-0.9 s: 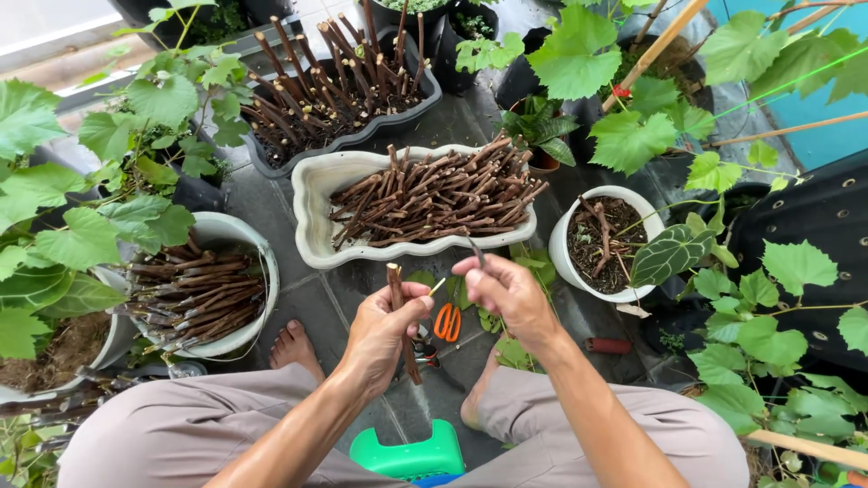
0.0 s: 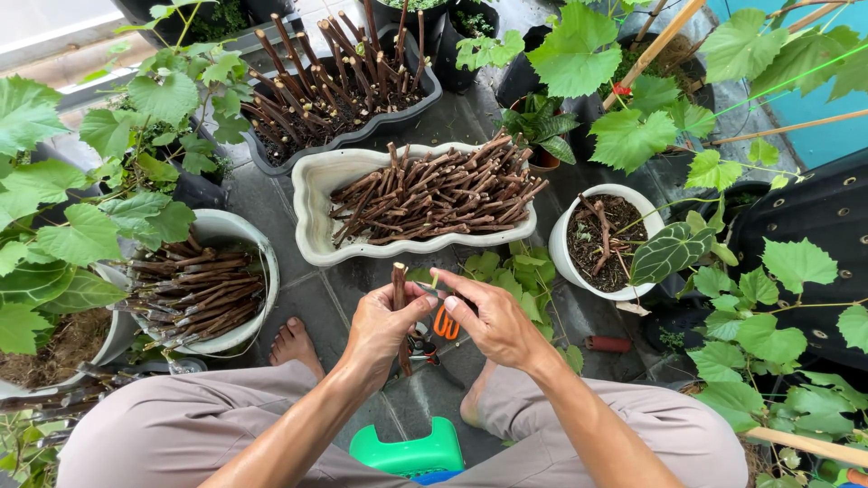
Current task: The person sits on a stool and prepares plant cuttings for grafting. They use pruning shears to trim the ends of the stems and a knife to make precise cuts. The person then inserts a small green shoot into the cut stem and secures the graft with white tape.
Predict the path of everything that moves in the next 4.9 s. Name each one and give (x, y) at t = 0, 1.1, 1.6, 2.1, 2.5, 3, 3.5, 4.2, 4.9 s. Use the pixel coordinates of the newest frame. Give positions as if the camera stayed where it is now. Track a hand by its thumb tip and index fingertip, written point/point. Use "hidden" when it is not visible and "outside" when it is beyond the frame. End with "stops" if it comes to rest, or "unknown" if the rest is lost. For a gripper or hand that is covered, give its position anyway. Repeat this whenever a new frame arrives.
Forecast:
brown woody stem cutting: (401, 319) (407, 328) (409, 327) (402, 318) (399, 317) (398, 322) (403, 325) (420, 354) (417, 359)
small green shoot: (434, 283) (432, 289) (435, 294) (427, 282) (425, 282) (422, 282) (423, 291) (470, 284) (465, 287)
black-handled grafting knife: (445, 290) (443, 289) (473, 317) (456, 297) (451, 295) (493, 280) (450, 309) (520, 268) (518, 271)
left hand: (435, 301)/(427, 299) (434, 302)/(431, 300) (434, 305)/(435, 300) (434, 295)/(429, 295) (432, 291)/(429, 293) (423, 285)/(423, 285) (423, 285)/(429, 281) (445, 307)/(462, 296) (446, 315)/(467, 296)
right hand: (451, 296)/(436, 267) (450, 287)/(441, 266) (459, 298)/(436, 285) (448, 300)/(431, 287) (445, 294)/(429, 275) (460, 274)/(470, 265) (430, 313)/(429, 295) (475, 268)/(481, 261) (473, 271)/(484, 274)

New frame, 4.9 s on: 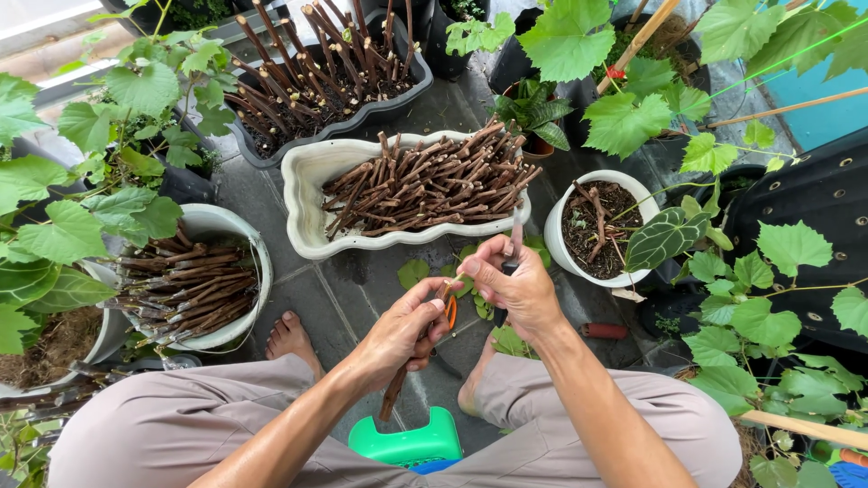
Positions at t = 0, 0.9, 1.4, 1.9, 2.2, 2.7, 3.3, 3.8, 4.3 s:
brown woody stem cutting: (412, 351) (411, 355) (411, 357) (409, 356) (409, 357) (404, 354) (397, 356) (381, 310) (375, 300)
small green shoot: (460, 278) (451, 286) (451, 281) (451, 282) (449, 284) (446, 278) (445, 284) (414, 231) (405, 219)
black-handled grafting knife: (513, 260) (498, 260) (494, 260) (487, 260) (486, 261) (497, 259) (481, 266) (436, 296) (440, 284)
left hand: (440, 306)/(461, 287) (443, 310)/(461, 296) (445, 306)/(463, 298) (444, 306)/(461, 298) (445, 305)/(457, 304) (444, 302)/(455, 308) (439, 303)/(449, 311) (409, 253)/(424, 255) (399, 241)/(405, 241)
right hand: (467, 261)/(479, 264) (448, 273)/(459, 268) (456, 260)/(454, 266) (451, 263)/(448, 277) (442, 264)/(441, 281) (462, 258)/(449, 268) (446, 270)/(440, 271) (449, 308)/(443, 294) (415, 313)/(412, 303)

